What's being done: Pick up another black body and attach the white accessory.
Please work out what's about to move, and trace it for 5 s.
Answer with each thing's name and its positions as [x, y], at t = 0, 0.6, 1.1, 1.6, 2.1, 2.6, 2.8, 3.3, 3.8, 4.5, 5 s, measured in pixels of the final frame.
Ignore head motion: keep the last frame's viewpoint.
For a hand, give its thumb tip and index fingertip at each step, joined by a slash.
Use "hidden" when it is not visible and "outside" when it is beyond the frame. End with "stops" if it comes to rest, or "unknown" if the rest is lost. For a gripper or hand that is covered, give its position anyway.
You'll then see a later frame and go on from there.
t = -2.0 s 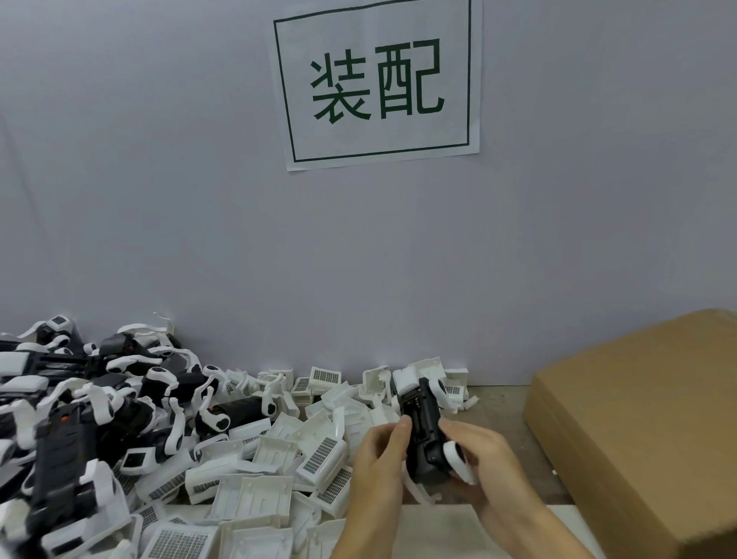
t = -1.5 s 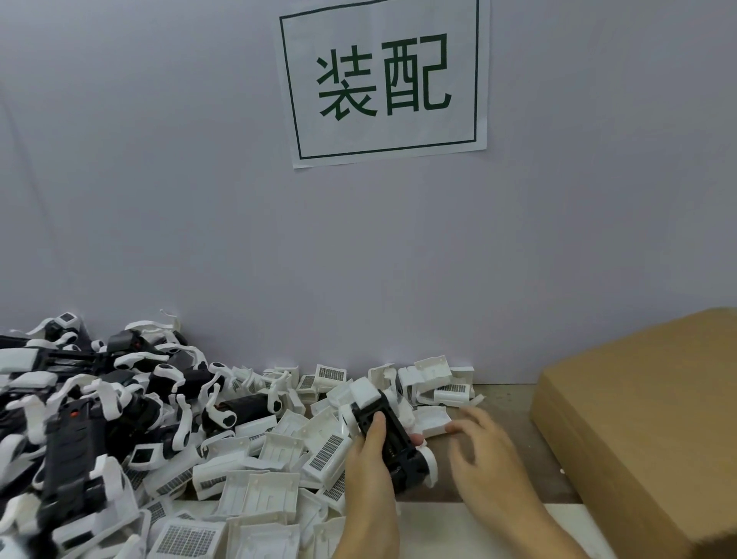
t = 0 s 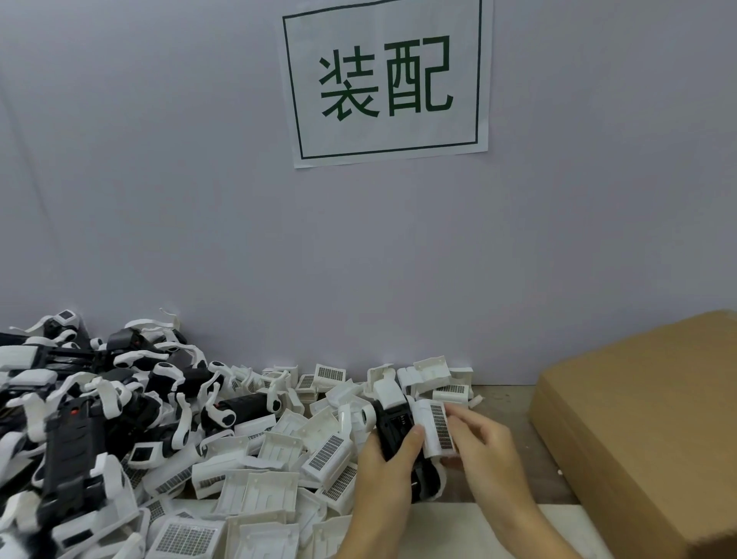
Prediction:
black robot dog body with white legs: [402, 444] [410, 438] [403, 442] [424, 438] [421, 446] [423, 440] [423, 439] [431, 437] [417, 423] [435, 432] [416, 423]
white cover with grid pattern: [435, 428] [421, 433] [403, 434] [425, 441] [422, 455] [424, 444] [423, 442] [432, 437] [416, 412] [419, 418] [422, 422]
left hand: [419, 427]/[417, 419] [398, 420]/[425, 426] [394, 412]/[418, 411] [417, 417]/[434, 421] [411, 417]/[437, 427] [415, 423]/[433, 427] [411, 423]/[427, 424] [433, 437]/[426, 419] [388, 415]/[409, 413] [391, 409]/[395, 400] [369, 395]/[381, 402]
right hand: [442, 417]/[430, 400] [395, 429]/[401, 423] [409, 424]/[396, 420] [421, 423]/[417, 419] [415, 428]/[403, 432] [422, 422]/[403, 429] [422, 423]/[407, 429] [433, 408]/[411, 429] [396, 448]/[416, 400] [461, 415]/[429, 446] [431, 474]/[423, 411]

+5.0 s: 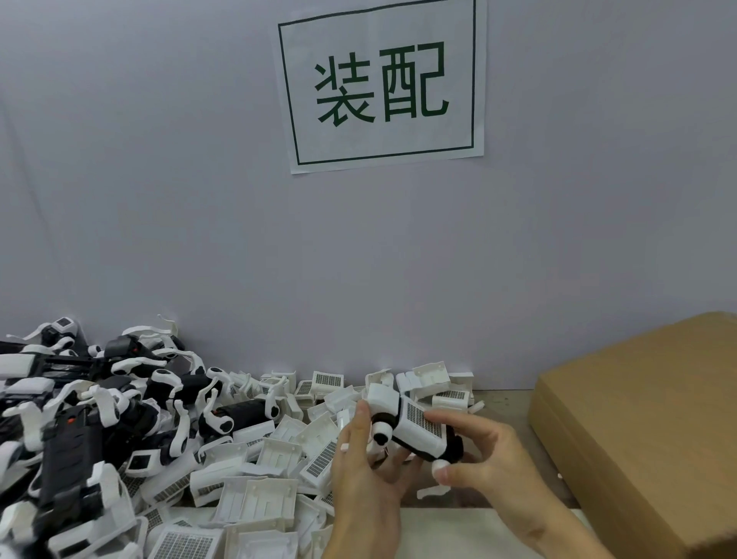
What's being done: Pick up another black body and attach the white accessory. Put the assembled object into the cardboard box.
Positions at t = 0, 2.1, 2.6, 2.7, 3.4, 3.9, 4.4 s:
black robot dog body with white legs: [241, 414] [241, 414] [310, 404] [324, 402] [422, 387] [386, 399] [386, 399]

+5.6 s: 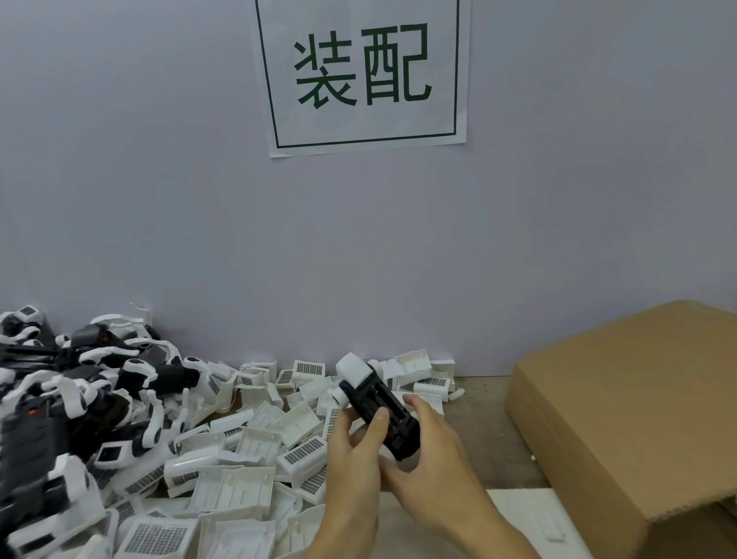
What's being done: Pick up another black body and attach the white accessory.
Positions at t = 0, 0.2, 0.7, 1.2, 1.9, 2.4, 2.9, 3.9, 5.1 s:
black robot dog body with white legs: [380, 411] [383, 412] [393, 411] [421, 421] [358, 416] [371, 418] [365, 423] stops
left hand: [385, 411]/[382, 399] [390, 409]/[391, 401] [400, 433]/[414, 407] [413, 450]/[423, 397] [348, 399]/[371, 399] [357, 409]/[371, 398] [353, 414]/[366, 403] stops
right hand: [366, 452]/[388, 398] [369, 453]/[385, 430] [408, 427]/[415, 371] [407, 394]/[423, 389] [423, 416]/[401, 419] [380, 443]/[367, 425] [378, 459]/[361, 429] [380, 451]/[361, 432] [379, 452]/[362, 435]

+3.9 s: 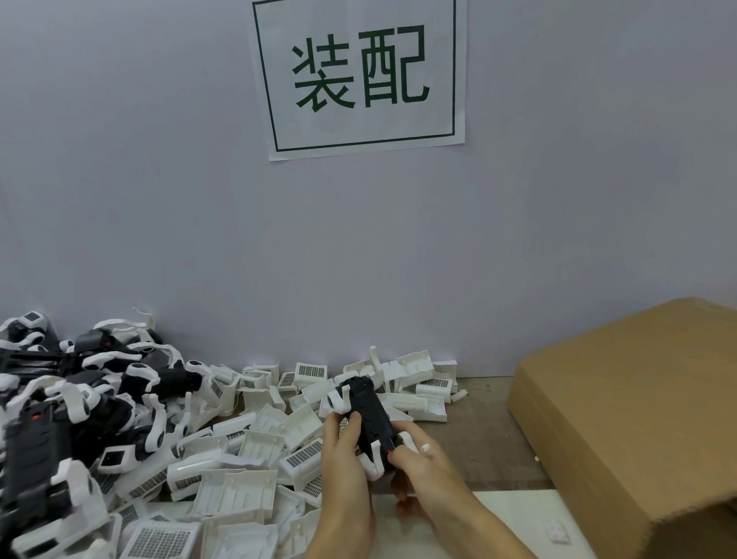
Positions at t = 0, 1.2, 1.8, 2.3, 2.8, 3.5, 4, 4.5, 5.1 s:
black robot dog body with white legs: [371, 423] [370, 426] [369, 425] [368, 422] [362, 420] [352, 419] [355, 420] [356, 417] [362, 433]
left hand: [359, 414]/[369, 400] [358, 416]/[368, 405] [359, 416]/[368, 405] [358, 411]/[377, 417] [348, 400]/[371, 411] [344, 416]/[374, 410] [345, 419]/[371, 426] [351, 413]/[379, 408] [356, 406]/[364, 406]
right hand: [382, 454]/[363, 434] [381, 455]/[364, 437] [377, 439]/[366, 436] [393, 461]/[365, 432] [352, 454]/[358, 412] [412, 424]/[394, 385] [357, 461]/[358, 452] [399, 413]/[388, 420] [384, 430]/[367, 430]

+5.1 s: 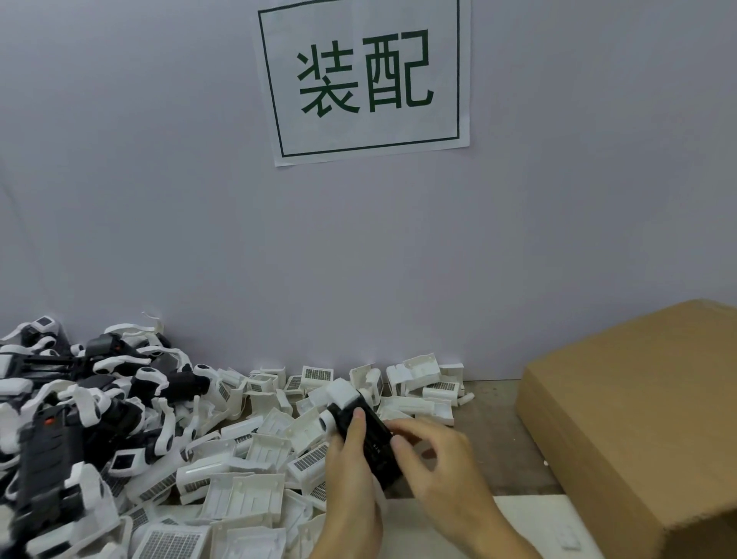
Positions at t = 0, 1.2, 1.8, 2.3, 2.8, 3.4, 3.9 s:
black robot dog body with white legs: [368, 438] [407, 454] [426, 459] [402, 446] [403, 448] [406, 439] [405, 435]
white cover with grid pattern: hidden [417, 459] [425, 461] [403, 438] [402, 441] [406, 440] [405, 432]
left hand: [363, 411]/[371, 410] [391, 411]/[420, 409] [412, 419]/[448, 420] [382, 406]/[413, 413] [390, 409]/[405, 410] [400, 414]/[419, 417] [390, 414]/[415, 422]
right hand: [391, 435]/[374, 435] [407, 406]/[384, 395] [425, 393]/[416, 368] [413, 407]/[415, 410] [402, 412]/[382, 429] [406, 409]/[385, 421] [408, 417]/[390, 421]

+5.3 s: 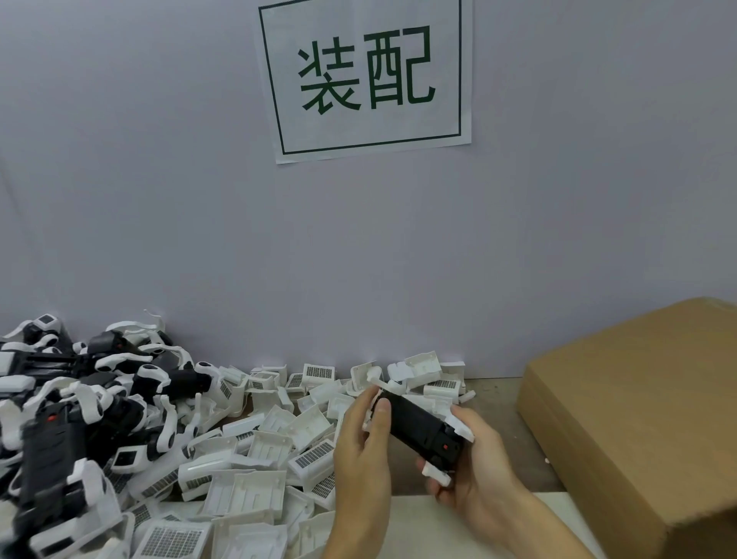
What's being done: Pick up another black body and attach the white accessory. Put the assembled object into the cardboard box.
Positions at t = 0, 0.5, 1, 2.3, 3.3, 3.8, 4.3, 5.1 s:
black robot dog body with white legs: [419, 430] [413, 433] [412, 421] [550, 325] hidden hidden hidden hidden
white cover with grid pattern: hidden [417, 433] [414, 418] hidden hidden hidden hidden hidden
black robot dog body with white legs: [173, 383] [173, 383] [173, 383] [173, 383] [173, 383] hidden hidden [386, 401]
left hand: [379, 396]/[381, 377] [363, 394]/[363, 389] [377, 398]/[387, 401] [364, 410]/[390, 412] unknown
right hand: [444, 403]/[423, 439] [435, 471]/[416, 412] [432, 446]/[429, 388] [547, 341]/[528, 357] unknown

